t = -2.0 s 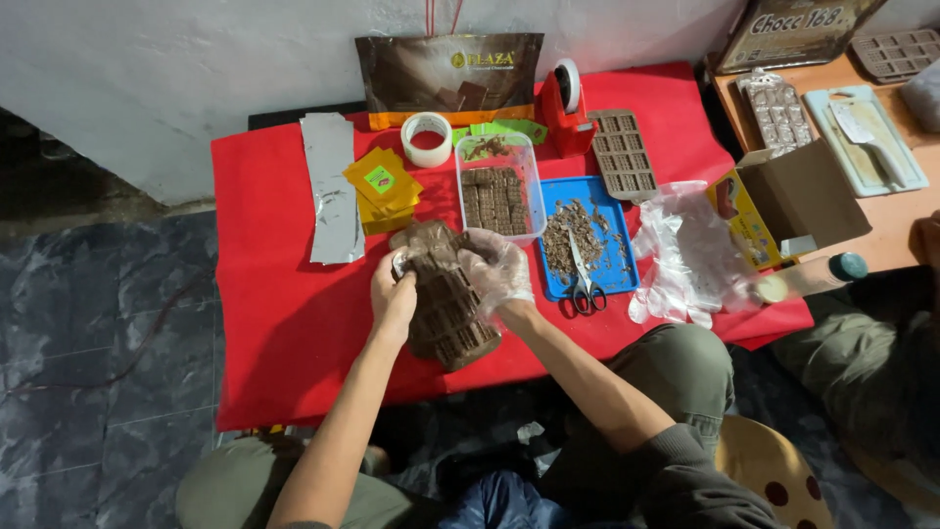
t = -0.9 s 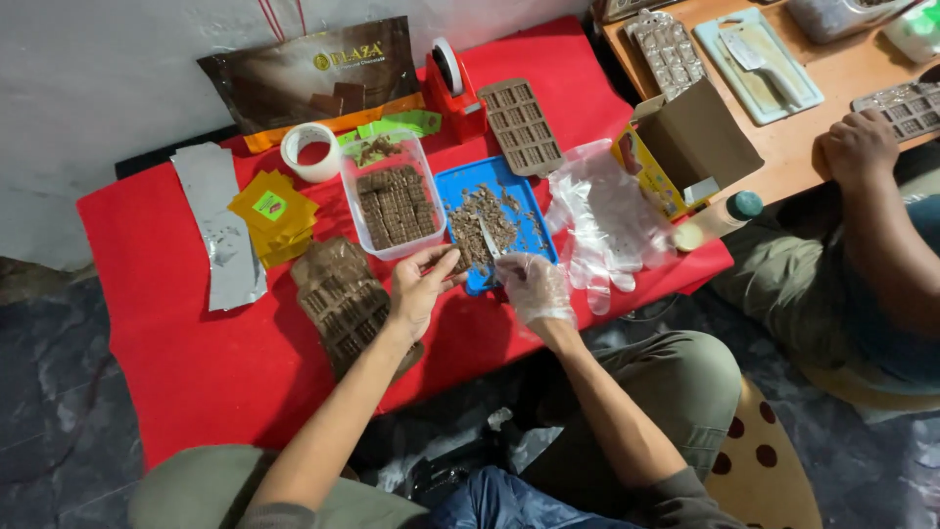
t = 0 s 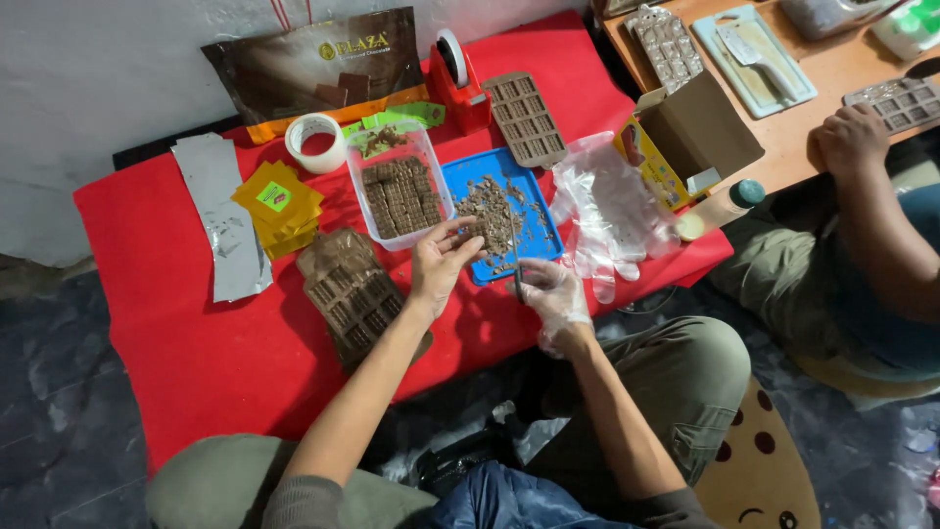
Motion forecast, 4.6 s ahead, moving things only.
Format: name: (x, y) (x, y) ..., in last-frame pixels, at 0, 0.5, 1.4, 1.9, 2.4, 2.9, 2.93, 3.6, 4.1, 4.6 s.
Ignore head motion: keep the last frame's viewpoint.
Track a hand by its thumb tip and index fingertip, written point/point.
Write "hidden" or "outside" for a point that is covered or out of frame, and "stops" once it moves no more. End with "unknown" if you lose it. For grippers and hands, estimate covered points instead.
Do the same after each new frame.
black-handled scissors: (515, 266) (491, 273) (495, 275) (496, 273) (498, 272) (497, 277) (497, 278) (493, 276) (495, 277) (501, 274)
left hand: (483, 238)/(473, 217) (469, 228)/(460, 208) (475, 231)/(466, 211) (475, 231)/(466, 212) (479, 237)/(470, 216) (467, 224)/(455, 216) stops
right hand: (514, 283)/(522, 261) (490, 294)/(491, 273) (487, 304)/(491, 279) (487, 300)/(491, 279) (489, 299)/(493, 277) (488, 300)/(491, 275) (487, 301)/(490, 276) (487, 305)/(489, 281) (486, 308)/(488, 283) (491, 297)/(494, 278)

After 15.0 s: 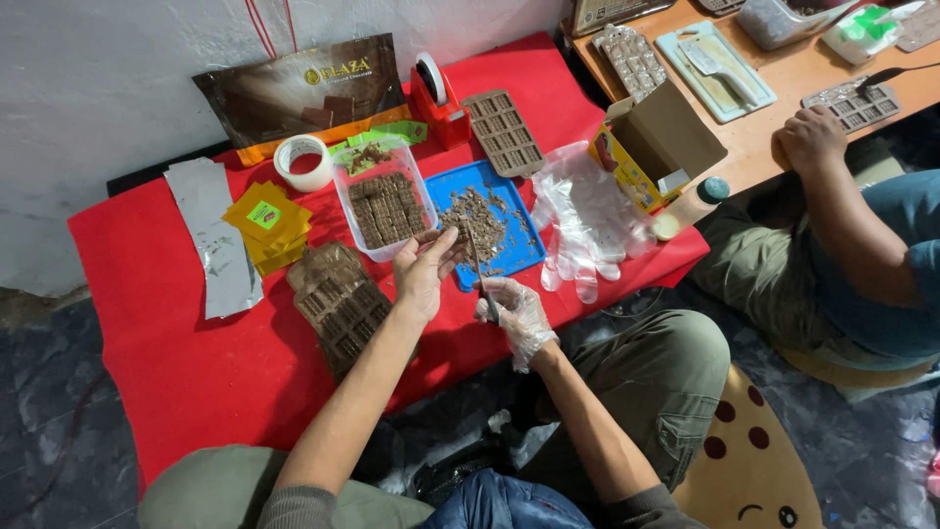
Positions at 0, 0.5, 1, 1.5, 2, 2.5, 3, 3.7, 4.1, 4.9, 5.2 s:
black-handled scissors: (479, 275) (483, 274) (497, 250) (491, 249) (488, 257) (483, 266) stops
small chocolate bar: (445, 241) (447, 243) (436, 259) (395, 284) (364, 260) (386, 184) hidden hidden hidden hidden hidden
left hand: (456, 228)/(441, 232) (458, 230)/(444, 234) (440, 248)/(431, 244) (394, 274)/(386, 265) (360, 260)/(350, 252) (323, 259)/(308, 250) (336, 294)/(280, 268) (325, 295)/(304, 284) (317, 280)/(314, 279) (327, 270)/(326, 274) (330, 270)/(329, 274)
right hand: (473, 301)/(475, 283) (473, 297)/(477, 279) (505, 274)/(506, 253) (504, 270)/(500, 258) (370, 265)/(368, 242) (378, 187)/(375, 168) (388, 177)/(383, 171) (363, 194)/(352, 196) (361, 290)/(354, 270) (345, 288)/(356, 256) (344, 287)/(357, 255)

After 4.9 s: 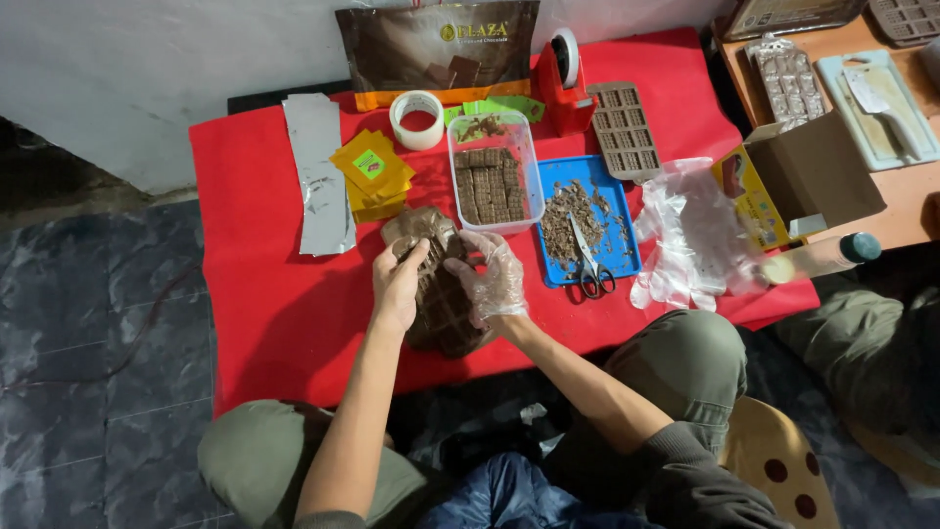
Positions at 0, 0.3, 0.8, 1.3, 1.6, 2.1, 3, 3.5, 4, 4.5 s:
small chocolate bar: hidden hidden hidden (462, 252) (463, 249) (464, 249) (523, 234) (581, 242) (551, 242) (548, 250)
left hand: (435, 238)/(432, 242) (435, 238)/(432, 241) (433, 241)/(428, 243) (433, 241)/(430, 241) (431, 242)/(428, 239) (432, 242)/(429, 237) (427, 242)/(411, 231) (544, 243)/(536, 221) (569, 237)/(559, 226) (563, 236)/(552, 231)
right hand: (445, 259)/(462, 230) (444, 258)/(464, 228) (441, 260)/(461, 229) (445, 260)/(464, 229) (447, 251)/(461, 230) (452, 249)/(462, 230) (520, 235)/(526, 224) (576, 247)/(583, 229) (592, 267)/(591, 255) (602, 283)/(599, 265)

